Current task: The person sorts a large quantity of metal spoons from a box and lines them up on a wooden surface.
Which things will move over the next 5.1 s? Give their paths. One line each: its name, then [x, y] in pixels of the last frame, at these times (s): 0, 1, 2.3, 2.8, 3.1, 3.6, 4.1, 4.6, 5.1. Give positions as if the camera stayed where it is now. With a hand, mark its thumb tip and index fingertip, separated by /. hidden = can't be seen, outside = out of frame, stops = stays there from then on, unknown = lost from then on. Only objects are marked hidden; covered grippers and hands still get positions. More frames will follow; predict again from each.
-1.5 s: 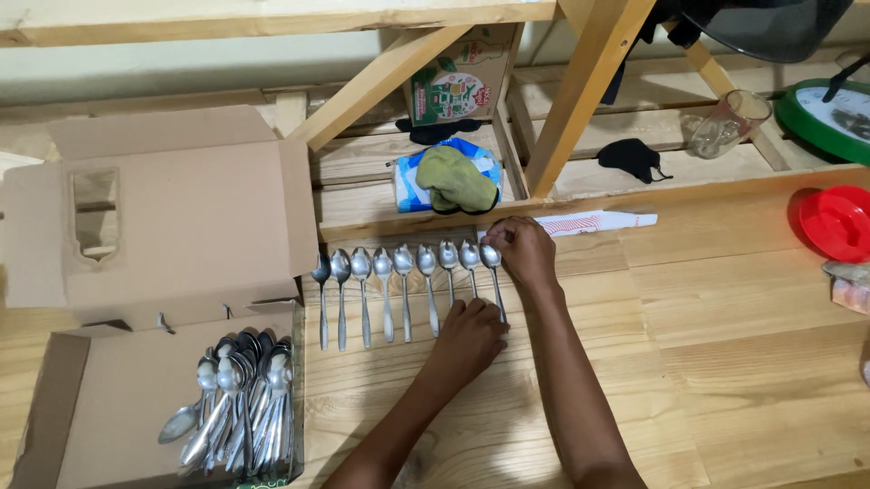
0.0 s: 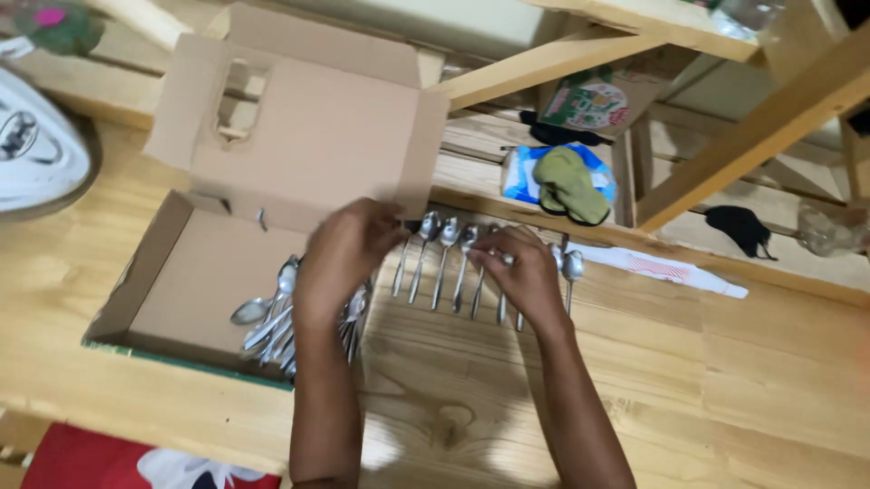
metal spoon: hidden hidden [384, 276] [474, 285] [524, 291] [584, 297] [600, 299] [605, 299] [608, 298]
left hand: [410, 237]/[402, 211] [308, 231]/[297, 214] [351, 222]/[345, 205] [460, 231]/[445, 173] [534, 284]/[534, 257] [577, 355]/[583, 334] [590, 372]/[599, 339] [595, 383]/[600, 349] [598, 383]/[600, 346]
right hand: [472, 256]/[478, 248] [338, 292]/[347, 277] [420, 236]/[426, 232] [517, 240]/[516, 237] [571, 242]/[564, 236] [602, 244]/[599, 241] [609, 251]/[605, 251] [612, 255]/[610, 254] [618, 259]/[620, 254]

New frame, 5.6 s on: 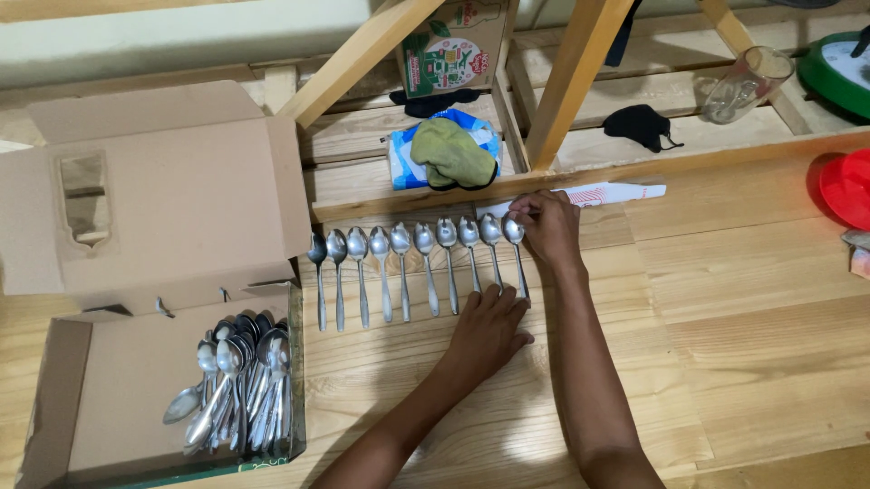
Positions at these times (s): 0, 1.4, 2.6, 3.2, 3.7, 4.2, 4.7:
metal spoon: [518, 254] [514, 274] stops
metal spoon: hidden hidden hidden hidden [228, 404] [224, 370] [302, 289]
left hand: [529, 342]/[522, 305] [362, 280]/[343, 248] [106, 358]/[87, 336] [117, 355]/[96, 339] [137, 348]/[123, 322] [178, 332]/[167, 311] [286, 324]/[283, 299]
right hand: [511, 214]/[515, 208] [445, 232]/[441, 224] [237, 347]/[234, 331] [245, 359]/[230, 340] [237, 348]/[236, 347] [241, 318]/[241, 309] [332, 242]/[333, 232]

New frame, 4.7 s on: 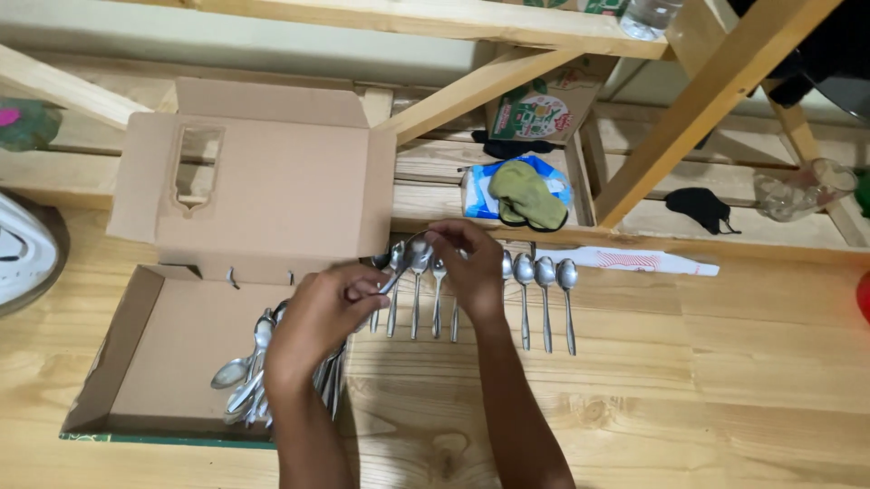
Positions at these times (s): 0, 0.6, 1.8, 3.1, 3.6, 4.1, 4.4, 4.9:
metal spoon: [401, 272] [543, 284] [599, 291] [596, 298] [577, 304] stops
left hand: [385, 299]/[383, 277] [543, 357]/[556, 307] [615, 361]/[614, 336] [592, 350]/[594, 324] [438, 315]/[435, 295] [273, 335]/[269, 318] [277, 336]/[271, 321] [280, 341]/[277, 326]
right hand: [430, 237]/[432, 228] [558, 231]/[555, 222] [605, 253]/[604, 250] [611, 251]/[606, 240] [518, 276]/[514, 267] [359, 320]/[362, 312] [305, 323]/[311, 316] [319, 323]/[315, 316]

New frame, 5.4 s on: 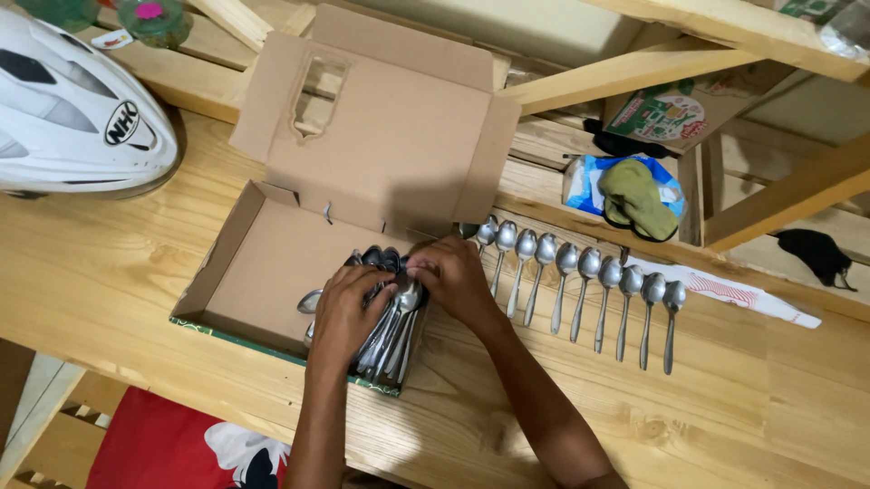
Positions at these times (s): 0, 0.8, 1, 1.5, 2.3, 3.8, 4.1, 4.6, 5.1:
metal spoon: [400, 318] [462, 283] [489, 291] [634, 317] [696, 322] [705, 322] [688, 327] stops
left hand: [392, 288]/[388, 274] [446, 333]/[445, 320] [488, 348]/[489, 333] [641, 399]/[652, 356] [717, 391]/[726, 364] [732, 409]/[739, 363] [692, 362]/[688, 321] [504, 313]/[500, 283] [373, 301]/[370, 287]
right hand: [410, 270]/[413, 265] [494, 242]/[498, 237] [528, 252]/[530, 248] [685, 268]/[681, 265] [736, 278]/[733, 275] [746, 274]/[751, 268] [735, 271]/[738, 264] [609, 277]/[611, 270] [448, 281]/[452, 277]

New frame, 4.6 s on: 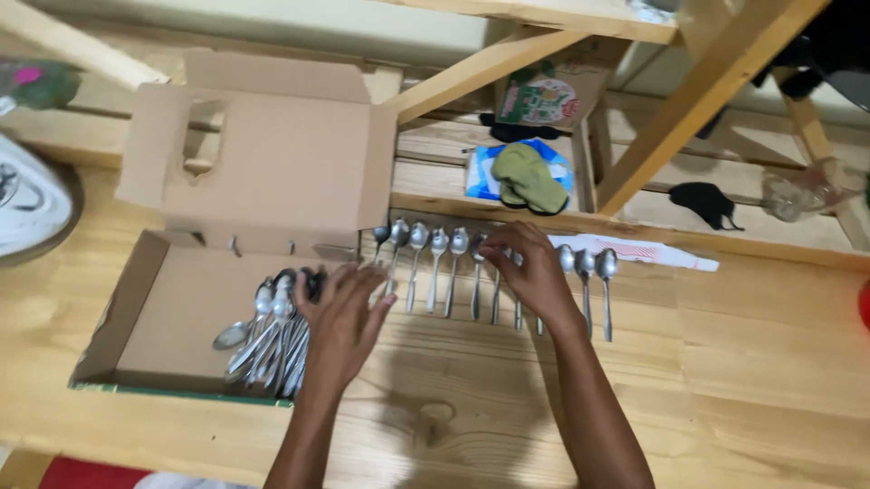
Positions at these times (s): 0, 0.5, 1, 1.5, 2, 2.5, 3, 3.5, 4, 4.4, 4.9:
metal spoon: hidden [292, 335] [292, 335] [292, 335] [288, 331] [335, 282] [491, 276] [616, 296] [647, 295] [643, 292] [641, 289]
left hand: [396, 303]/[389, 276] [268, 313]/[265, 301] [264, 318]/[261, 304] [267, 321]/[263, 304] [280, 325]/[271, 309] [323, 311]/[324, 296] [480, 337]/[485, 311] [605, 358]/[614, 328] [642, 363]/[648, 332] [643, 378]/[642, 345] [643, 371]/[642, 340]
right hand: [486, 253]/[488, 247] [337, 282]/[342, 278] [311, 299]/[312, 283] [315, 298]/[314, 284] [301, 277]/[307, 276] [370, 237]/[371, 237] [508, 224]/[506, 223] [609, 237]/[603, 236] [643, 247]/[639, 245] [641, 250]/[635, 247] [644, 261]/[641, 248]

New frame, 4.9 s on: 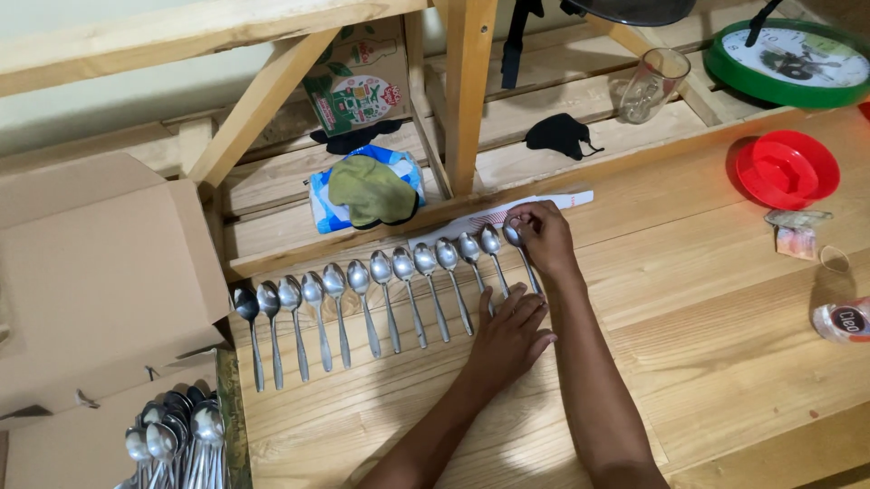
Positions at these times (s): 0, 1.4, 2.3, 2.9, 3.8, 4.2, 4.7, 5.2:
metal spoon: hidden hidden outside outside outside [103, 485] [200, 399] [350, 343]
left hand: [553, 340]/[543, 308] [436, 353]/[426, 332] [112, 475]/[105, 464] [142, 470]/[131, 455] [141, 469]/[129, 450] [140, 471]/[130, 460] [242, 428]/[231, 414] [388, 404]/[362, 368]
right hand: [520, 226]/[513, 215] [439, 242]/[438, 232] [166, 406]/[167, 397] [169, 445]/[158, 432] [161, 422]/[156, 420] [147, 396]/[155, 391] [228, 312]/[231, 310] [347, 266]/[349, 262]

